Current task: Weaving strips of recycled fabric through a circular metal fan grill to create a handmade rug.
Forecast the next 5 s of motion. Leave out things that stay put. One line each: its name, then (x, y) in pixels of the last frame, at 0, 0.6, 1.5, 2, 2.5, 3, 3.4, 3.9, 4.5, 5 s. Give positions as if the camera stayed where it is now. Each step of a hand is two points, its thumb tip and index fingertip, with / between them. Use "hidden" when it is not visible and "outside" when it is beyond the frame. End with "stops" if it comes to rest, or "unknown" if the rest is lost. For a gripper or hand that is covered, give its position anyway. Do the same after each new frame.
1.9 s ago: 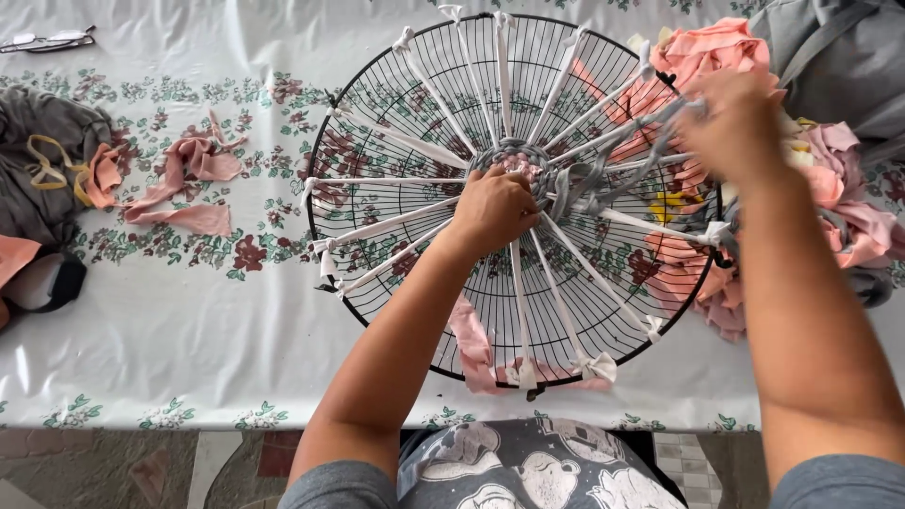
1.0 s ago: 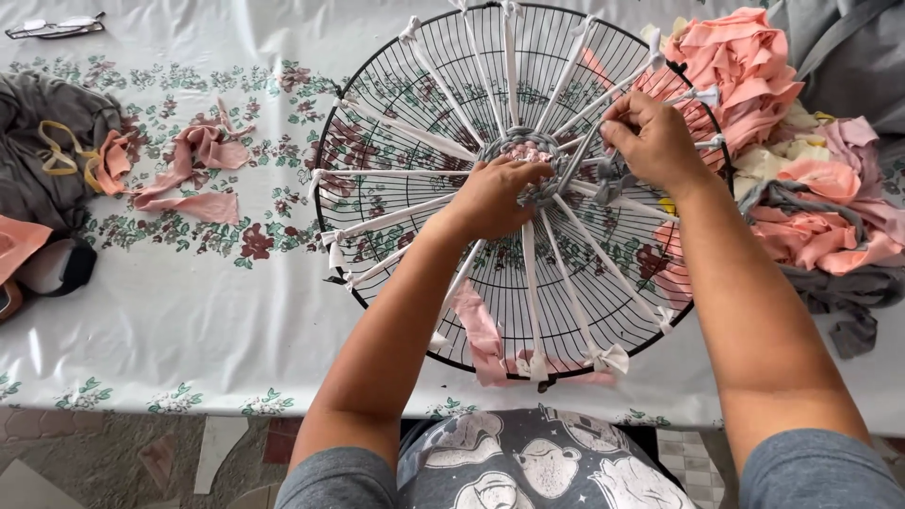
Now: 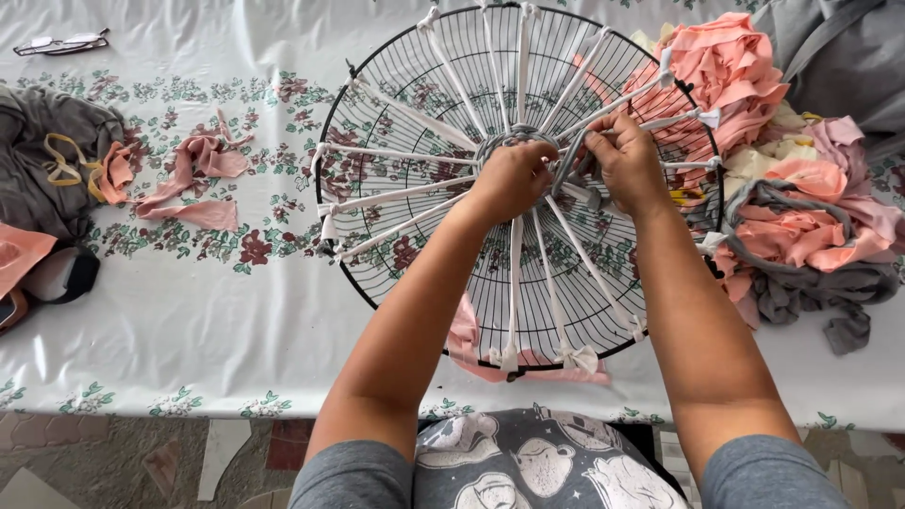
long gray fabric strip: (574, 158) (652, 150) (615, 128) (589, 155) (583, 154) (577, 119) (502, 102) (573, 47) (568, 97) (560, 128)
left hand: (552, 179)/(557, 161) (541, 177)/(544, 178) (558, 188)/(555, 190) (551, 194)/(545, 196) (547, 195)/(541, 195) (558, 184)/(547, 195) (552, 90)/(541, 98) (574, 4)/outside (552, 177)/(545, 168) (555, 167)/(559, 161)
right hand: (590, 129)/(589, 127) (737, 145)/(739, 134) (652, 111)/(661, 99) (599, 185)/(591, 178) (605, 142)/(608, 132) (582, 82)/(571, 72) (536, 85)/(497, 27) (571, 108)/(565, 114) (593, 75)/(592, 72) (563, 173)/(562, 161)

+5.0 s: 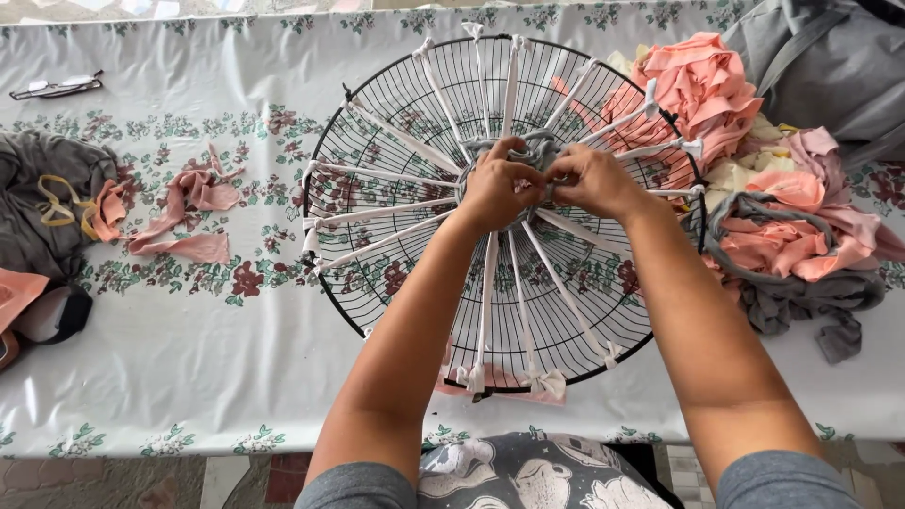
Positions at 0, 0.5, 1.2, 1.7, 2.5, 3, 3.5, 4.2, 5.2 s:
long gray fabric strip: (542, 150) (554, 206) (651, 146) (565, 195) (541, 130) (603, 125) (576, 133) (587, 140) (599, 108)
left hand: (539, 187)/(543, 182) (540, 192)/(539, 190) (542, 189)/(544, 189) (538, 193)/(541, 197) (551, 196)/(547, 187) (575, 163)/(574, 157) (565, 141)/(573, 116) (576, 178)/(571, 165) (561, 172)/(559, 172)
right hand: (547, 193)/(546, 181) (570, 223)/(569, 235) (761, 130)/(776, 113) (600, 189)/(599, 179) (563, 92)/(554, 76) (639, 117)/(627, 87) (557, 164)/(563, 163) (572, 152)/(578, 155) (653, 48)/(652, 35)

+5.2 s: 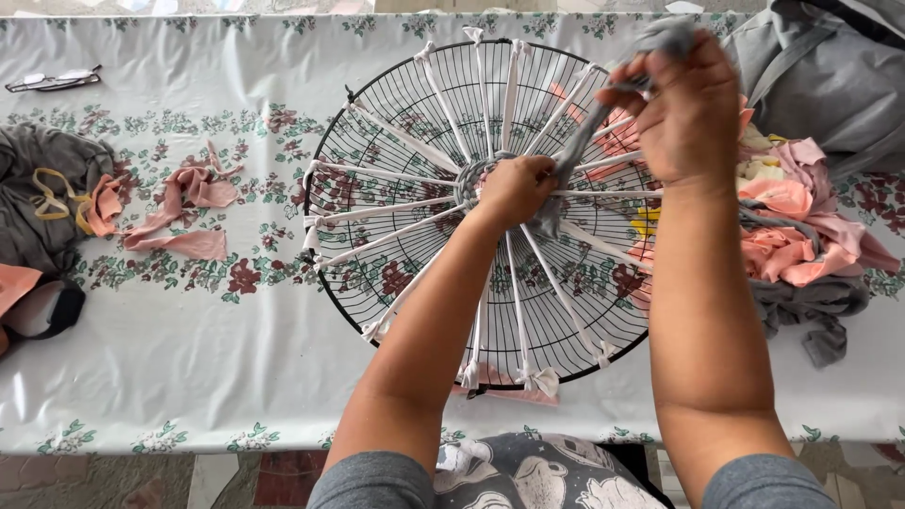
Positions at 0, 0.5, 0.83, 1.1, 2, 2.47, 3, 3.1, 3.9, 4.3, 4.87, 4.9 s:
round black wire fan grill with fabric spokes: (505, 211) (502, 210) (502, 210) (499, 198) (510, 208) (505, 209) (502, 236) (500, 238) (501, 229) stops
long gray fabric strip: (601, 113) (551, 100) (550, 150) (543, 146) (544, 154) (569, 155) (602, 152) (606, 153) (597, 156) (555, 188) (526, 140) (524, 136)
left hand: (560, 178)/(557, 177) (546, 98)/(561, 97) (529, 179)/(529, 135) (567, 248)/(576, 246) (554, 256)/(563, 263) (528, 181)/(544, 174) (539, 196)/(529, 202) (539, 196)/(526, 203) (540, 182)/(542, 184) (545, 174)/(553, 167) (503, 121)/(510, 118) (488, 112)/(503, 110)
right hand: (655, 57)/(654, 44) (577, 163)/(575, 151) (542, 177)/(548, 179) (534, 170)/(545, 167) (552, 140)/(554, 141) (604, 101)/(595, 104) (656, 74)/(643, 80) (661, 71)/(642, 84) (582, 184)/(583, 183) (555, 171)/(549, 163) (574, 158)/(568, 173) (576, 158)/(571, 173)

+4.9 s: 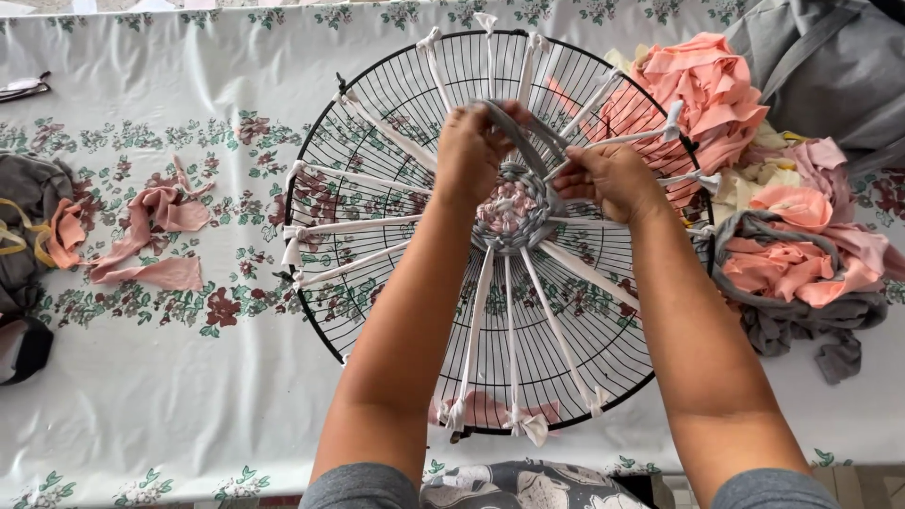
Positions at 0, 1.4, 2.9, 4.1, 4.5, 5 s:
long gray fabric strip: (518, 130) (498, 141) (523, 122) (456, 62) (509, 85) (480, 124)
left hand: (479, 105)/(494, 103) (539, 152)/(519, 162) (490, 154)/(504, 150) (456, 41)/(464, 38) (491, 112)/(496, 112) (479, 140)/(460, 143)
right hand: (573, 151)/(567, 167) (553, 180)/(549, 179) (528, 119)/(519, 121) (498, 173)/(478, 157) (514, 104)/(493, 79) (488, 131)/(479, 132)

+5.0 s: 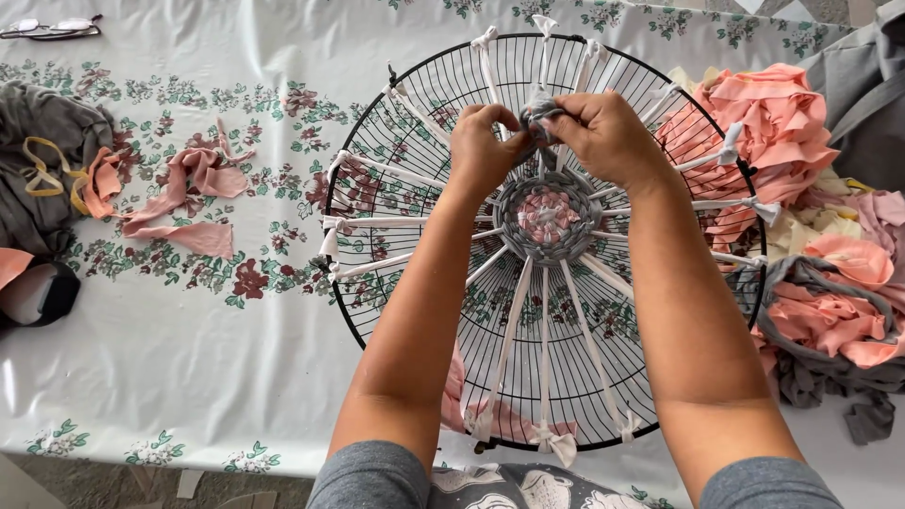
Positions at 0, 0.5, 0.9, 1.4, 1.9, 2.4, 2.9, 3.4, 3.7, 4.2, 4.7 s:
long gray fabric strip: (540, 116) (538, 106) (510, 151) (497, 199) (486, 237) (468, 210) (481, 181) (480, 167) (472, 153) (459, 159) (469, 173)
left hand: (534, 133)/(515, 133) (506, 143)/(513, 129) (511, 166)/(511, 142) (503, 167)/(527, 179) (499, 218)/(519, 237) (476, 193)/(501, 205) (482, 161)/(511, 157) (485, 135)/(461, 117) (441, 209)/(453, 203) (452, 212)/(450, 208) (460, 206)/(462, 185)
right hand: (550, 124)/(539, 123) (543, 117)/(544, 114) (533, 146)/(522, 154) (555, 150)/(533, 148) (536, 179)/(530, 173) (548, 165)/(544, 163) (521, 178)/(510, 151) (481, 147)/(473, 130) (490, 133)/(476, 129) (481, 137)/(469, 129) (475, 162)/(483, 178)

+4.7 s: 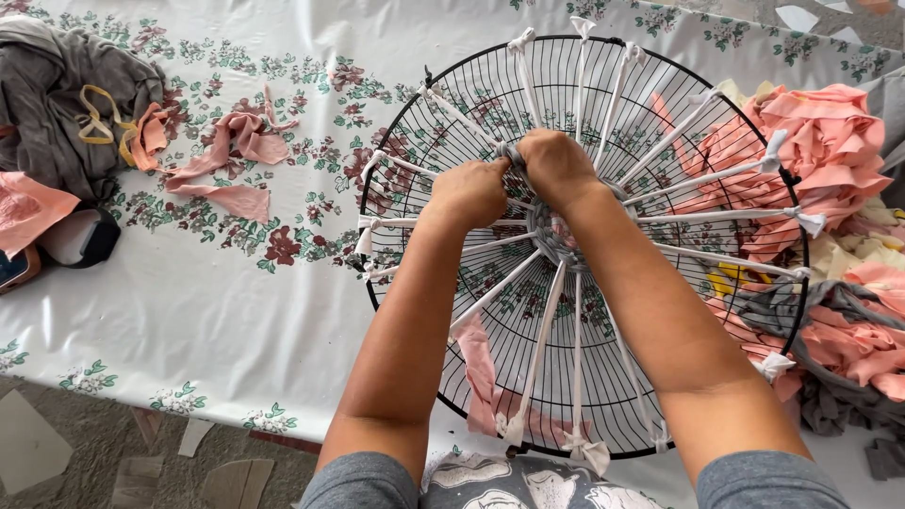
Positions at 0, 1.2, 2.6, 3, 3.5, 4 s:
long gray fabric strip: (513, 158) (507, 177) (586, 214) (637, 177) (707, 150) (616, 180)
left hand: (501, 191)/(504, 170) (485, 179)/(497, 157) (568, 189)/(578, 183) (566, 189)/(579, 180) (581, 181)/(575, 180) (572, 178)/(577, 170)
right hand: (521, 147)/(527, 165) (554, 167)/(545, 177) (606, 232)/(628, 261) (698, 204)/(676, 194) (884, 137)/(859, 92) (638, 185)/(639, 153)

